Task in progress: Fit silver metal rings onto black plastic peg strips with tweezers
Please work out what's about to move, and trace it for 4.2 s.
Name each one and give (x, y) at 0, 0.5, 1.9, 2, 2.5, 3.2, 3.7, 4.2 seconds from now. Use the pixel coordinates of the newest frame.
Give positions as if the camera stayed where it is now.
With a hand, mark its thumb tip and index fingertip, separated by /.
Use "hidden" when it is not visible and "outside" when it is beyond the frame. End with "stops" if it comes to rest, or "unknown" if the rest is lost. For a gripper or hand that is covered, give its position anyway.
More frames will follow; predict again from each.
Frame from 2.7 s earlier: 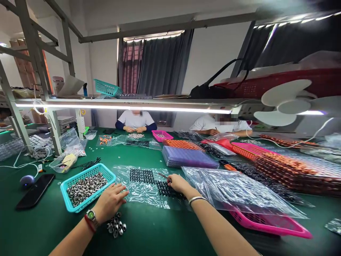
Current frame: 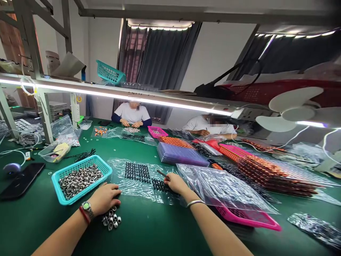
metal tweezers: (163, 174) (152, 168) (170, 180) (170, 180) (146, 185) (159, 182) (171, 181) (141, 221)
black plastic peg strip: hidden hidden hidden hidden (177, 195) hidden hidden (131, 215)
black plastic peg strip: hidden hidden (163, 190) (162, 189) (137, 183) (137, 186) stops
left hand: (119, 202)/(123, 193) (121, 204)/(123, 196) (119, 204)/(123, 194) (119, 203)/(123, 194) (119, 205)/(123, 195) (119, 205)/(123, 195) (117, 195)/(121, 189) (118, 194)/(120, 188)
right hand: (161, 181)/(163, 180) (149, 175)/(151, 174) (165, 187)/(168, 186) (165, 186)/(167, 186) (142, 185)/(144, 184) (153, 187)/(156, 185) (166, 183)/(170, 183) (148, 223)/(144, 218)

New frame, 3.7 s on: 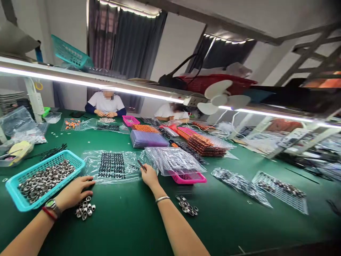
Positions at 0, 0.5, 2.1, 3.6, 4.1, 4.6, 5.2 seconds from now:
metal tweezers: (142, 166) (115, 207) (177, 205) hidden (186, 191) (174, 195) (177, 196)
black plastic peg strip: hidden (106, 204) (109, 229) stops
left hand: (92, 189)/(97, 182) (94, 187)/(96, 181) (129, 236)/(142, 228) (173, 192)/(167, 197) (174, 194)/(169, 194) (167, 195)/(163, 196) (164, 210)/(160, 205)
right hand: (138, 168)/(141, 167) (122, 206)/(118, 203) (179, 205)/(166, 197) unknown

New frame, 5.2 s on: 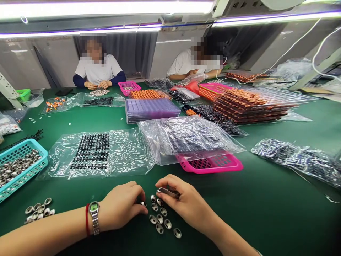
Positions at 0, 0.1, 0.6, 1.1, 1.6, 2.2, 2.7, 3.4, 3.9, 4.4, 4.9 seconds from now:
metal tweezers: (169, 192) (169, 192) (168, 194) (166, 203) (149, 210) (147, 176) (135, 169) (153, 194) (159, 191) (162, 201) (167, 219)
bunch of silver metal rings: (161, 217) (161, 217) (161, 217) (161, 217) (153, 205) (127, 205) (126, 196) (120, 192) (119, 192) (119, 191) (120, 194)
left hand: (147, 212)/(143, 205) (148, 209)/(143, 203) (153, 205)/(144, 199) (151, 186)/(148, 195) (114, 189)/(115, 206) (127, 185)/(131, 190) (123, 174)/(128, 174) (116, 172)/(122, 173) (115, 172)/(121, 173) (117, 172)/(123, 171) (120, 180)/(123, 175)
right hand: (157, 191)/(155, 191) (157, 192)/(155, 191) (157, 193)/(154, 191) (149, 192)/(143, 190) (138, 211)/(147, 190) (138, 176)/(145, 182) (124, 172)/(131, 179) (144, 196)/(151, 191) (149, 195)/(149, 189) unknown

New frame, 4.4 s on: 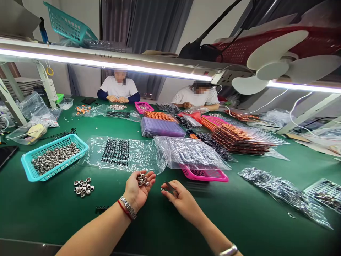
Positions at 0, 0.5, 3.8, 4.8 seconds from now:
metal tweezers: (174, 193) (181, 197) (161, 247) (172, 195)
left hand: (140, 167)/(144, 168) (143, 173)/(147, 169) (141, 218)/(138, 228) (117, 191)/(115, 192)

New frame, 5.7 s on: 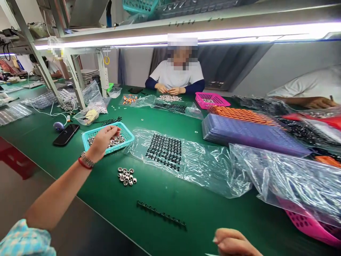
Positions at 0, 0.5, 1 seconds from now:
left hand: (120, 128)/(119, 133) (135, 173)/(135, 175) (144, 206)/(143, 214)

